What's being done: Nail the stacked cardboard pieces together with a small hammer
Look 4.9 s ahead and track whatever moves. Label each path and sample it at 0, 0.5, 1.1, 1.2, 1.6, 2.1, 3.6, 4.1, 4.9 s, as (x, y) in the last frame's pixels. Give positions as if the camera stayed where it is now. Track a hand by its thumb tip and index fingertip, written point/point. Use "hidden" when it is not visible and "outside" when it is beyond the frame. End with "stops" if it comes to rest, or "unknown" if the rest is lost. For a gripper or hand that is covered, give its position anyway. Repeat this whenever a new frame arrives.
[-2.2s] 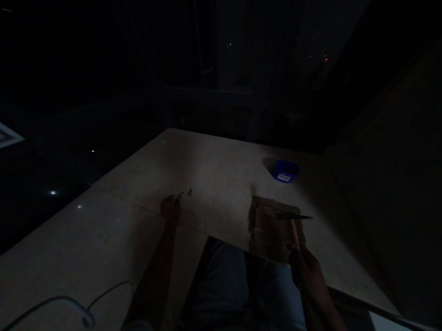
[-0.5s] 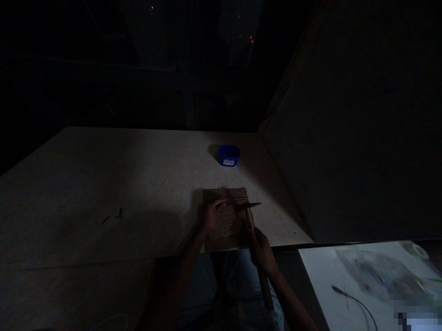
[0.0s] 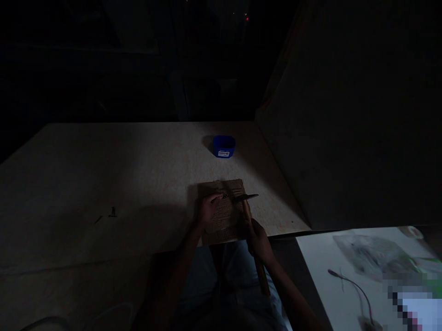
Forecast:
small wooden-handled hammer: (249, 219) (248, 216) (247, 213) (245, 211) (238, 206) (235, 207) (251, 214) stops
left hand: (220, 197)/(223, 196) (220, 198)/(224, 196) (220, 198)/(223, 195) (220, 198)/(222, 192) (219, 199)/(219, 192) (220, 199)/(220, 193) (223, 198)/(224, 191) (224, 199)/(224, 192) (200, 204)/(196, 196)
right hand: (246, 220)/(242, 226) (244, 216)/(242, 224) (242, 214)/(241, 222) (242, 213)/(241, 222) (235, 209)/(233, 215) (234, 212)/(231, 213) (249, 217)/(246, 225) unknown

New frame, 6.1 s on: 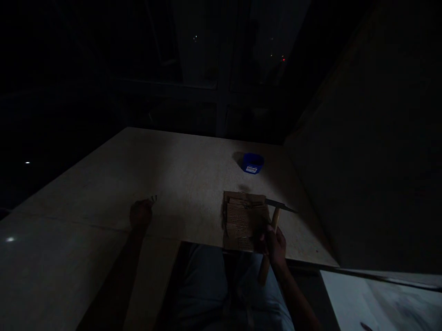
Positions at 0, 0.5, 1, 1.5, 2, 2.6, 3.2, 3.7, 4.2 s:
small wooden-handled hammer: (274, 224) (265, 201) (260, 199) (260, 199) (262, 198) (263, 200) (263, 200) (269, 208) (259, 208)
small dark nail: (147, 201) (218, 201) (239, 204) (242, 202) (247, 201) (248, 202) (248, 200) (246, 200) (243, 201)
left hand: (151, 202)/(152, 206) (215, 199)/(217, 202) (238, 210)/(241, 208) (240, 207)/(244, 206) (243, 206)/(249, 205) (243, 206)/(248, 204) (243, 207)/(247, 202) (242, 208)/(244, 200) (241, 208)/(243, 201)
right hand: (270, 226)/(265, 235) (255, 208)/(258, 203) (253, 207)/(255, 203) (253, 207)/(255, 203) (254, 207)/(257, 203) (254, 208)/(257, 204) (254, 207)/(257, 203) (269, 212)/(264, 221) (259, 212)/(253, 214)

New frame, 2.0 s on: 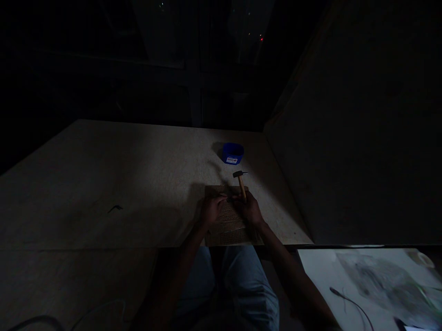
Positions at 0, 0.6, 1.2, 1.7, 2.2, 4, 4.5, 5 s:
small wooden-handled hammer: (243, 191) (244, 193) (244, 192) (248, 203) (238, 204) (258, 218) (259, 226) (261, 227)
right hand: (235, 201)/(238, 196) (235, 202)/(239, 197) (235, 201)/(238, 197) (248, 208)/(245, 216) (238, 209)/(233, 210) (256, 219)/(254, 228) (259, 228)/(255, 235) (259, 228)/(256, 236)

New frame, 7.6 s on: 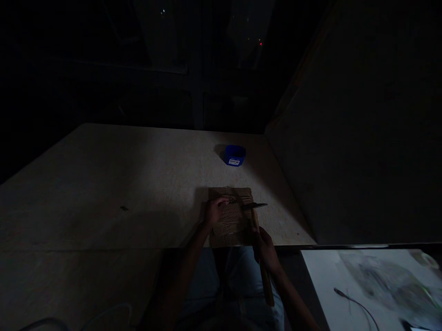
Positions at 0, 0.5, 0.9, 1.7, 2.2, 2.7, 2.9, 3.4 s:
small wooden-handled hammer: (256, 227) (257, 227) (255, 217) (242, 211) (239, 212) (244, 212) (250, 218) (259, 237)
left hand: (227, 202)/(229, 201) (226, 202)/(230, 201) (226, 203)/(228, 198) (225, 205)/(226, 198) (225, 206)/(227, 199) (224, 206)/(227, 198) (226, 205)/(227, 195) (155, 205)/(152, 201)
right hand: (253, 227)/(251, 234) (253, 226)/(252, 234) (252, 220)/(249, 226) (238, 216)/(234, 217) (238, 217)/(233, 216) (240, 215)/(238, 218) (248, 224)/(246, 231) (256, 244)/(253, 245)

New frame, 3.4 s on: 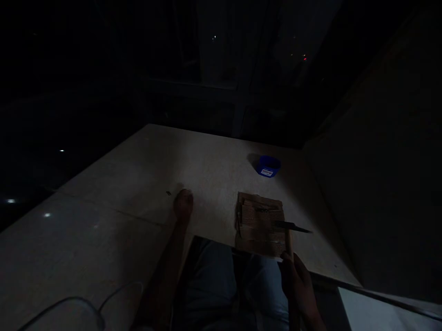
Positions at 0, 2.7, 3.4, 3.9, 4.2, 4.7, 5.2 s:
small wooden-handled hammer: (289, 249) (281, 232) (269, 221) (276, 221) (281, 222) (288, 233) (288, 235)
small dark nail: (169, 193) (254, 207) stops
left hand: (191, 195)/(189, 191) (253, 210)/(255, 205) (251, 212)/(253, 204) (251, 212)/(254, 205) (254, 212)/(257, 206) (254, 214)/(259, 210) unknown
right hand: (285, 254)/(280, 257) (279, 235)/(271, 238) (266, 224)/(261, 223) unknown

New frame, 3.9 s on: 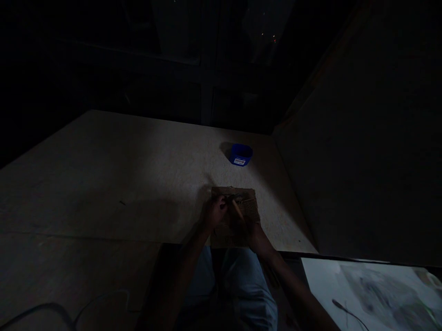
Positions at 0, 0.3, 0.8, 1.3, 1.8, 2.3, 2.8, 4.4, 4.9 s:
small wooden-handled hammer: (249, 215) (253, 216) (260, 225) (260, 227) (259, 226) (257, 227) (260, 225) hidden (261, 228)
small dark nail: (227, 201) (228, 201) (229, 201) (227, 200) (226, 198) (222, 196) (223, 197) (235, 199) (235, 199)

